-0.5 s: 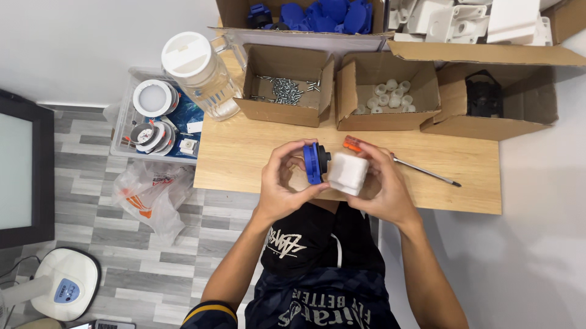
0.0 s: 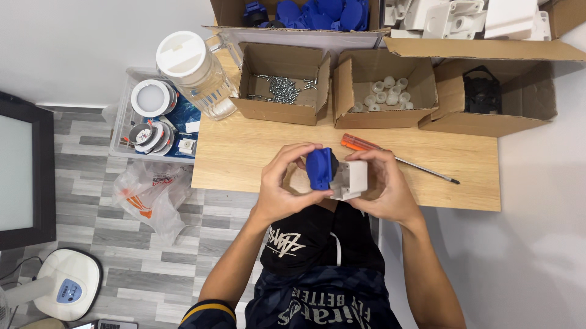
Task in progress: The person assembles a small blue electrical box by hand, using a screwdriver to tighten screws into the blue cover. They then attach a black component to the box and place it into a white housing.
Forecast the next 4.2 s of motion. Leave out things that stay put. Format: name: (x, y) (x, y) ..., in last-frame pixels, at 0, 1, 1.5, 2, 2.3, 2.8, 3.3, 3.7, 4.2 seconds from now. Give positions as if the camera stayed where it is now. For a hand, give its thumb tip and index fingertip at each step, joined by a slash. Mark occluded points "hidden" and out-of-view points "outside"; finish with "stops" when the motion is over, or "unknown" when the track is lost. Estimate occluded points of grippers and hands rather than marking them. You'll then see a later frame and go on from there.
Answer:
blue socket cover with black back: (320, 168) (338, 179) (340, 179) (339, 178) (339, 176) (338, 176) (341, 164) (340, 165) (345, 171)
white box housing: (352, 179) (340, 184) (342, 185) (340, 183) (340, 180) (339, 180) (341, 169) (340, 170) (340, 176)
left hand: (337, 192)/(315, 145) (345, 200)/(343, 161) (347, 202)/(344, 161) (347, 204)/(342, 160) (348, 194)/(342, 160) (347, 193)/(340, 164) (346, 179)/(349, 152) (346, 189)/(349, 153) (347, 191)/(344, 155)
right hand: (340, 200)/(359, 156) (338, 204)/(343, 159) (336, 204)/(342, 158) (336, 204)/(343, 158) (337, 202)/(342, 157) (337, 201)/(342, 157) (380, 106)/(375, 88) (374, 91)/(372, 85) (379, 96)/(374, 93)

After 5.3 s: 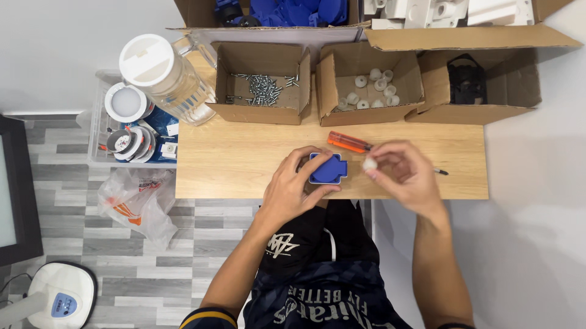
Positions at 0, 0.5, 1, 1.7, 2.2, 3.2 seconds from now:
small white plastic cap: (370, 164) (353, 172) (349, 172) (349, 172) (347, 172) (343, 174)
left hand: (339, 188)/(332, 151) (335, 186)/(324, 150) (335, 187)/(324, 152) (336, 189)/(326, 155) (335, 189)/(325, 155) (331, 192)/(318, 154)
right hand: (366, 174)/(374, 151) (351, 180)/(352, 167) (348, 176)/(346, 170) (352, 169)/(348, 165) (352, 176)/(348, 168) (340, 181)/(345, 168)

